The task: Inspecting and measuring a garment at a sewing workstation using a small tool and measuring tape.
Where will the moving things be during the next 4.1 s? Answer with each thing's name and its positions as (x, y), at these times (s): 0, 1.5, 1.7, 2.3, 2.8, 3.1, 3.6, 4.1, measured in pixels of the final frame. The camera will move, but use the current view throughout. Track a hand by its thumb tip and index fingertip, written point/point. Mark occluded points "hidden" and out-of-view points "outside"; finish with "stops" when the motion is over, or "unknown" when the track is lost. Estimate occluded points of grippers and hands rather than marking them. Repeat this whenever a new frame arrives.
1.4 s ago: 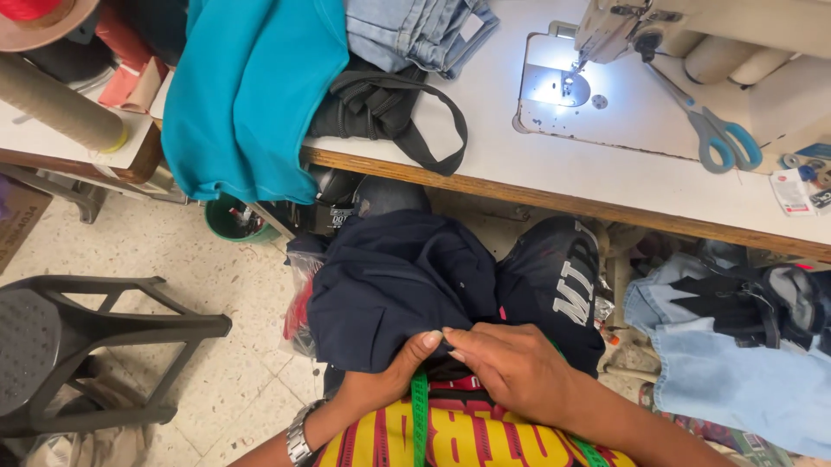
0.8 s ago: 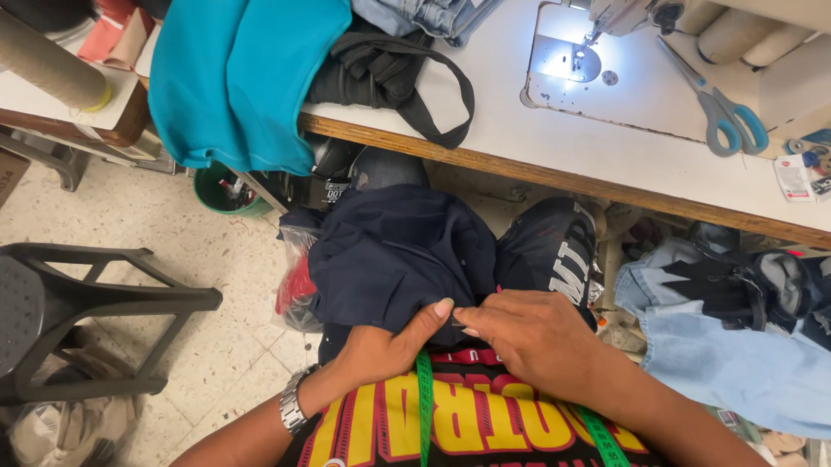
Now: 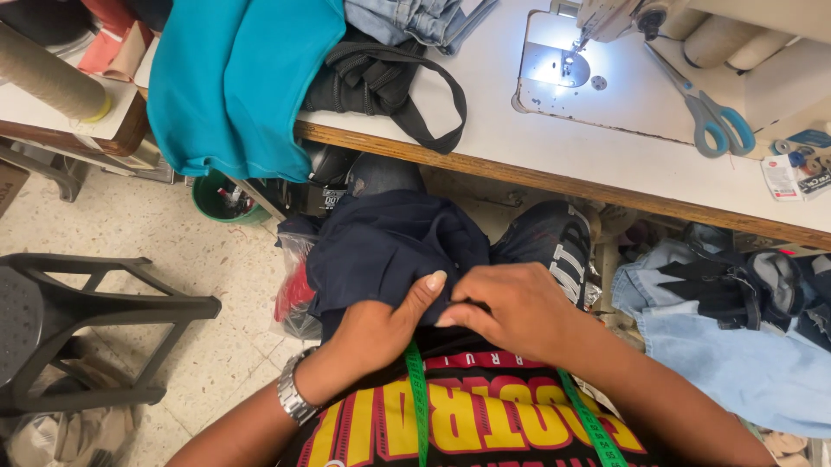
small metal blade: hidden hidden hidden (454, 313) (468, 283) (464, 286) (467, 296) (469, 308)
left hand: (442, 275)/(425, 278) (357, 282)/(359, 280) (404, 286)/(394, 239) (428, 325)/(438, 269) (445, 324)/(447, 265) (446, 329)/(448, 266) stops
right hand: (442, 314)/(453, 304) (407, 286)/(433, 286) (416, 293)/(439, 292) (458, 320)/(457, 322) (479, 291)/(462, 280) (479, 294)/(460, 284) (485, 305)/(466, 291) (486, 321)/(467, 301)

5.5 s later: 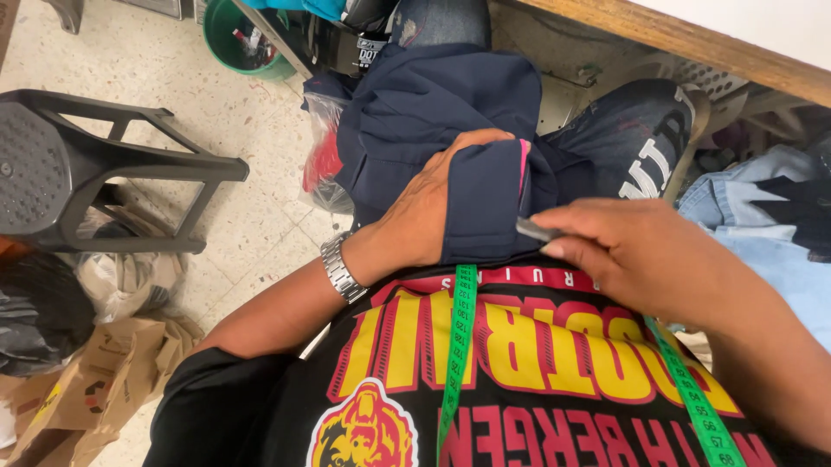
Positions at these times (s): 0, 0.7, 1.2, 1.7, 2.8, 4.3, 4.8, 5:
navy blue garment: (448, 136) (446, 127) (453, 135) (449, 131) (465, 124) (470, 107) stops
small metal blade: (534, 230) (565, 135) (569, 126) (569, 168) (646, 127) (579, 143) (587, 163) (548, 192)
left hand: (509, 235)/(511, 142) (509, 216)/(512, 132) (497, 249)/(505, 157) (505, 208)/(498, 122) (489, 207)/(501, 210) (537, 190)/(530, 153) (512, 169)/(507, 155) (533, 168)/(517, 152)
right hand: (560, 243)/(533, 219) (571, 175)/(565, 143) (575, 179)/(590, 196) (559, 184)/(574, 167) (599, 148)/(593, 153) (536, 166)/(530, 168) (525, 191)/(532, 154) (492, 235)/(518, 142)

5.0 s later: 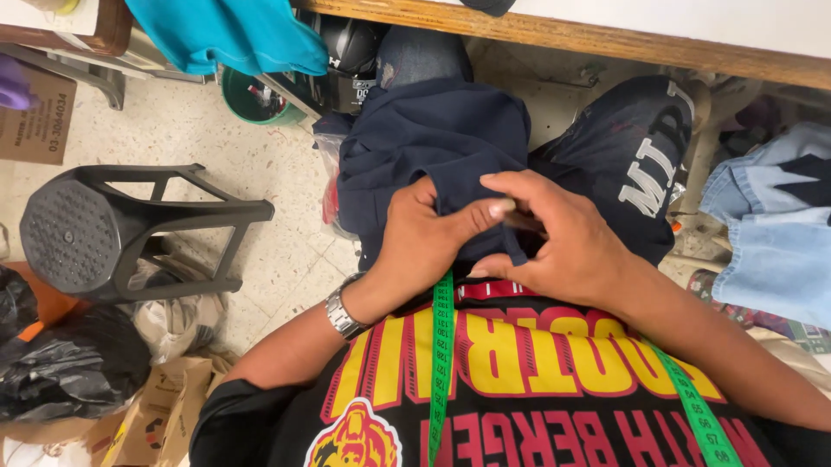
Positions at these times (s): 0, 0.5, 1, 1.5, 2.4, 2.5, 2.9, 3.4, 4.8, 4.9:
navy blue garment: (435, 153) (437, 150) (442, 156) (448, 154) (447, 158) (448, 159) (438, 161) (439, 161) (454, 163) (452, 164)
small metal blade: (522, 221) (522, 231) (539, 210) (554, 191) hidden hidden hidden hidden hidden (529, 222)
left hand: (504, 199)/(490, 185) (499, 196)/(492, 210) (504, 205)/(502, 189) (522, 212)/(517, 192) (489, 211)/(487, 213) (488, 213)/(482, 218) (487, 206)/(457, 232) (497, 214)/(481, 240) (507, 223)/(493, 228) (505, 225)/(496, 227)
right hand: (476, 266)/(486, 177) (483, 233)/(495, 197) (525, 182)/(524, 175) (526, 181)/(527, 207) (527, 175)/(521, 176) (559, 179)/(547, 147) (577, 245)/(563, 217) (529, 272)/(491, 250) (537, 250)/(528, 202) (541, 246)/(549, 193)

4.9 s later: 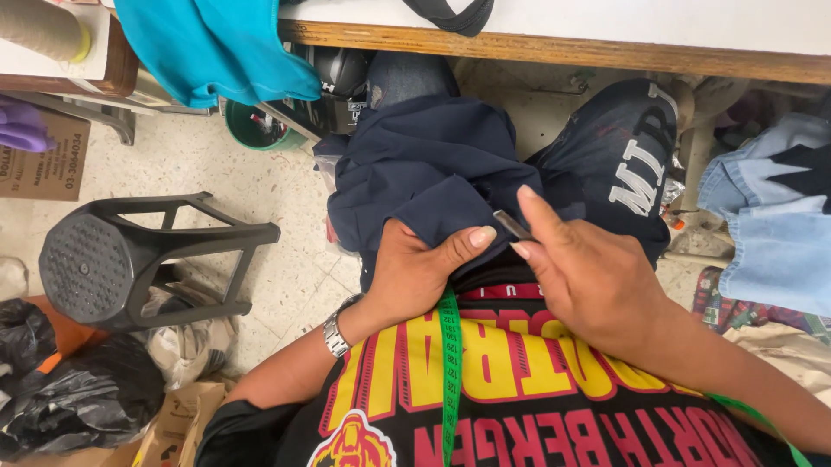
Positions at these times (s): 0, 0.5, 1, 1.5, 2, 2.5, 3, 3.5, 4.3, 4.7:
navy blue garment: (432, 175) (430, 175) (432, 177) (434, 176) (435, 177) (434, 179) (432, 178) (422, 182) (412, 185) (414, 186)
small metal blade: (512, 226) (508, 226) (497, 231) (488, 230) (490, 233) (486, 230) (499, 258) (512, 285) (538, 195) (539, 191)
left hand: (486, 230)/(479, 233) (482, 226)/(460, 242) (479, 242)/(464, 237) (480, 242)/(460, 238) (478, 244)/(450, 246) (478, 244)/(444, 250) (467, 221)/(452, 230) (467, 203)/(460, 201) (475, 231)/(476, 215) (487, 235)/(482, 216)
right hand: (525, 249)/(527, 197) (525, 249)/(521, 216) (520, 252)/(503, 223) (516, 254)/(497, 225) (529, 257)/(503, 228) (524, 256)/(498, 229) (521, 259)/(557, 251) (517, 255)/(478, 227) (493, 208)/(488, 172) (493, 197)/(502, 214)

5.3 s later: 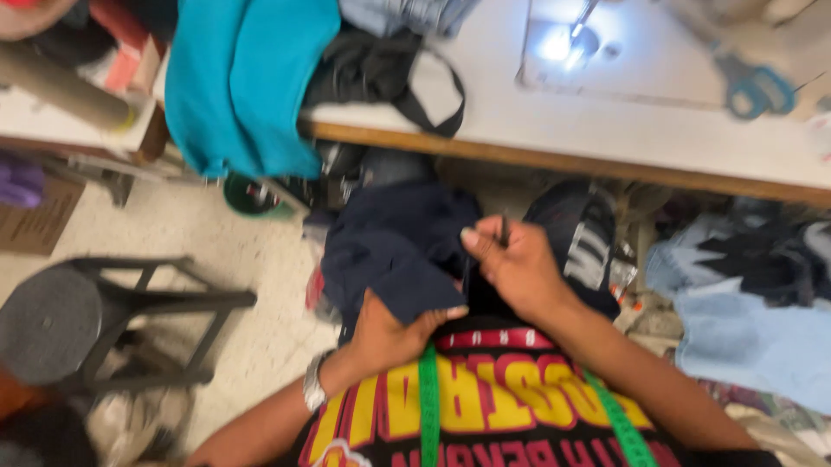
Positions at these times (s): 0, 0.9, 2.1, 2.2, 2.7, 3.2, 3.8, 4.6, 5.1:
navy blue garment: (400, 253) (415, 233) (401, 252) stops
small metal blade: (504, 231) (476, 255) (483, 263) (490, 282) (455, 311) (451, 312) (442, 311) (448, 305) (471, 287)
left hand: (457, 304)/(454, 294) (416, 296)/(427, 287) (428, 321)/(425, 313) (427, 331)/(423, 316) (438, 348)/(441, 304) (442, 355)/(425, 307) (440, 357)/(428, 291) (446, 363)/(426, 274) (432, 355)/(414, 279)
right hand: (468, 234)/(473, 245) (436, 278)/(435, 267) (489, 284)/(485, 262) (492, 294)/(486, 272) (484, 297)/(466, 299) (488, 298)/(468, 302) (481, 289)/(457, 302) (483, 291)/(464, 298) (485, 291)/(480, 277)

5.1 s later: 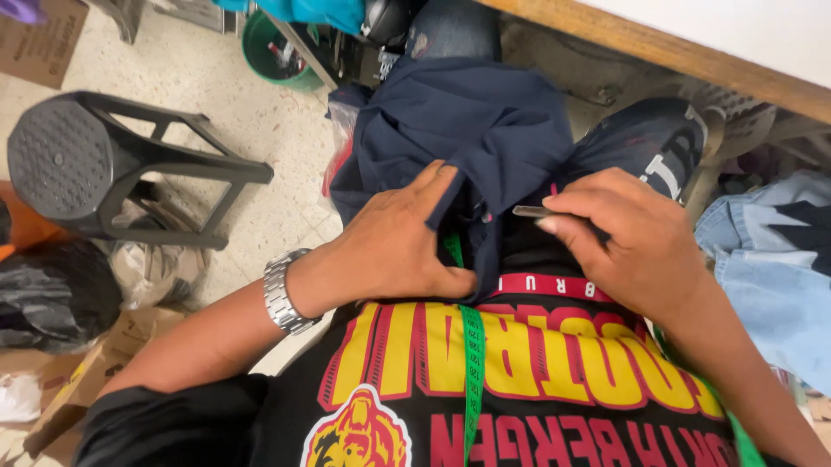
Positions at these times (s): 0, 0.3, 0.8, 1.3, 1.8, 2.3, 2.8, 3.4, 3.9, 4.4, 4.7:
navy blue garment: (457, 145) (456, 140) (455, 133) (463, 158) (447, 157) (432, 156) stops
small metal blade: (532, 211) (525, 171) (486, 171) (579, 296) (631, 226) (556, 228) (528, 241) (536, 237) (541, 233) (533, 236) (534, 236)
left hand: (469, 279)/(464, 189) (398, 169)/(406, 152) (427, 154)/(418, 158) (467, 237)/(468, 241) (503, 250)/(498, 235) (517, 268)/(505, 236) (517, 269)/(504, 233) (515, 274)/(507, 219) (515, 277)/(507, 217) (510, 280)/(510, 212) (513, 285)/(509, 212)
right hand: (549, 220)/(547, 201) (510, 187)/(515, 153) (471, 200)/(475, 134) (567, 243)/(559, 240) (644, 268)/(639, 219) (625, 213)/(582, 225) (599, 224)/(552, 234) (602, 222)/(558, 230) (594, 220)/(560, 227) (589, 216)/(548, 227) (600, 212)/(551, 226)

